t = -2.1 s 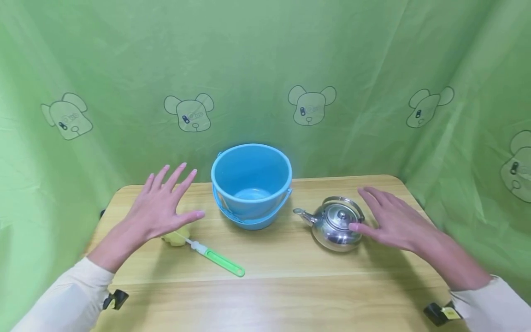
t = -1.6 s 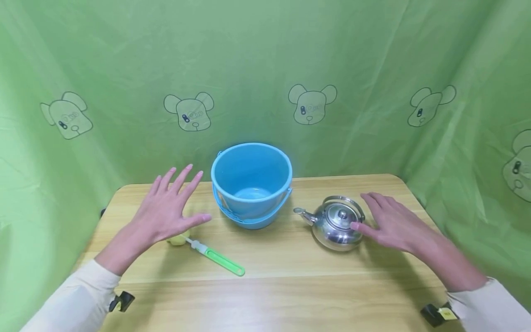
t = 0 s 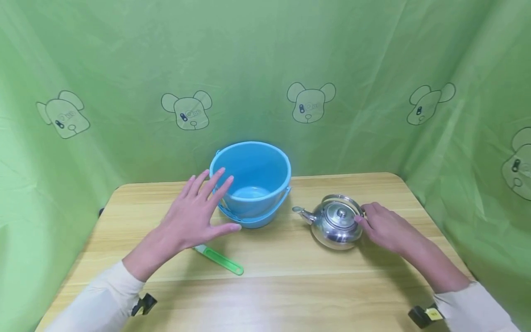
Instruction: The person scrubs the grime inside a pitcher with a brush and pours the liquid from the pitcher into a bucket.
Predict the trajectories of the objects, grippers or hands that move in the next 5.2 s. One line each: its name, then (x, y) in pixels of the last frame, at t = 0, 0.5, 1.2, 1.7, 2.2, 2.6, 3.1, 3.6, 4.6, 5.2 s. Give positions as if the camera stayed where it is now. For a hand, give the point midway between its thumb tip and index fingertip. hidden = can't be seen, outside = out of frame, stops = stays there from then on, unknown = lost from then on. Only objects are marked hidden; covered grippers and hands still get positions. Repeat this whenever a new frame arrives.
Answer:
left hand: (249, 201) (261, 201) (276, 202) (288, 202) (303, 203) (313, 206) (323, 210) (331, 214) (333, 220) (330, 219)

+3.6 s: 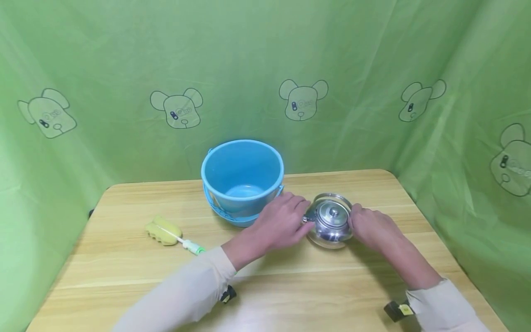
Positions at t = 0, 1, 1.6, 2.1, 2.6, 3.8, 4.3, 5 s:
stainless steel teapot: (329, 225) (331, 225) (331, 225) (331, 225) (329, 227) (312, 235) (305, 238) (298, 241)
left hand: (323, 212) (326, 218) (323, 217) (322, 215) (319, 218) (305, 227) (298, 230) (290, 233)
right hand: (366, 217) (367, 217) (365, 218) (365, 218) (362, 220) (347, 228) (340, 231) (333, 235)

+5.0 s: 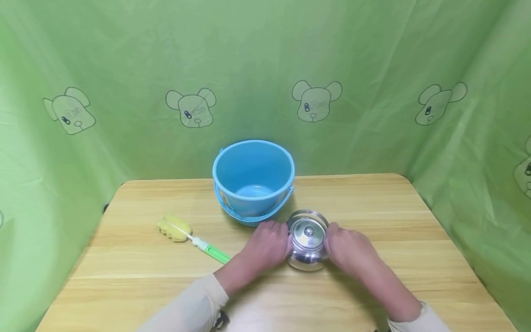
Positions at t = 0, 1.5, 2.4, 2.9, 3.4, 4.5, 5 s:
stainless steel teapot: (308, 243) (291, 250) (283, 252) (278, 253) (275, 255) (270, 256) (270, 257)
left hand: (300, 235) (283, 242) (275, 245) (271, 245) (268, 246) (262, 248) (261, 249)
right hand: (343, 238) (328, 243) (320, 246) (315, 246) (314, 247) (307, 249) (309, 249)

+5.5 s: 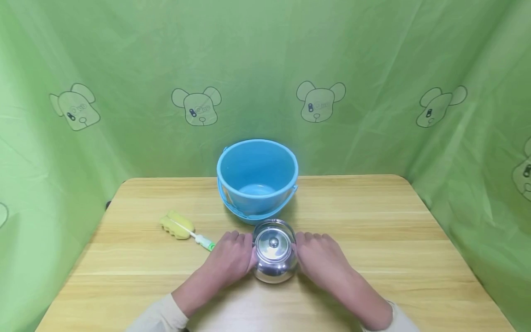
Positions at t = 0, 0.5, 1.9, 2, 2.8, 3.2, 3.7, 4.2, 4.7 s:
round steel teapot lid: (273, 244) (273, 244) (273, 244) (273, 244) (272, 244) (272, 244) (274, 242) (277, 239) (283, 233)
right hand: (310, 246) (309, 238) (284, 238) (284, 238) (283, 238) (283, 238) (285, 236) (287, 233) (294, 227)

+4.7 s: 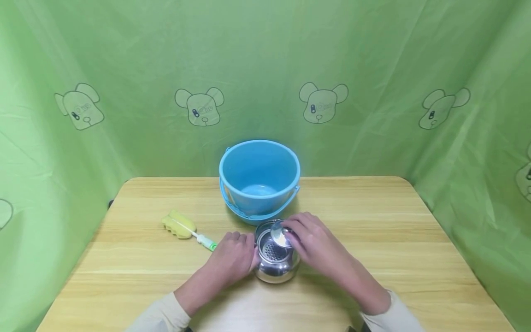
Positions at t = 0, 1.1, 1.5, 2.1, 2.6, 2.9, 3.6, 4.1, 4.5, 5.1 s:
round steel teapot lid: (285, 233) (293, 230) (295, 230) (297, 228) (300, 226) (302, 225) (306, 223) (309, 223) (311, 224) (311, 228)
right hand: (296, 228) (304, 225) (306, 224) (309, 222) (313, 220) (315, 219) (318, 217) (320, 218) (322, 219) (323, 222)

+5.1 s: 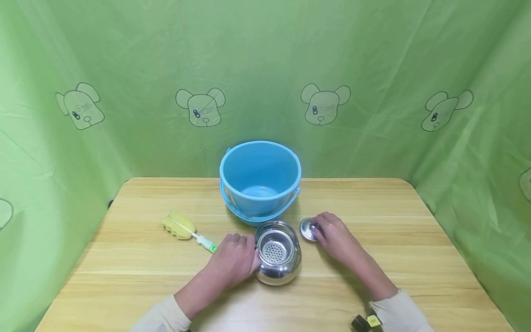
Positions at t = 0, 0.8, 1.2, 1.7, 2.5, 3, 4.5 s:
right hand: (324, 224) (324, 227) (324, 227) (323, 227) (312, 220) (298, 229) (293, 233)

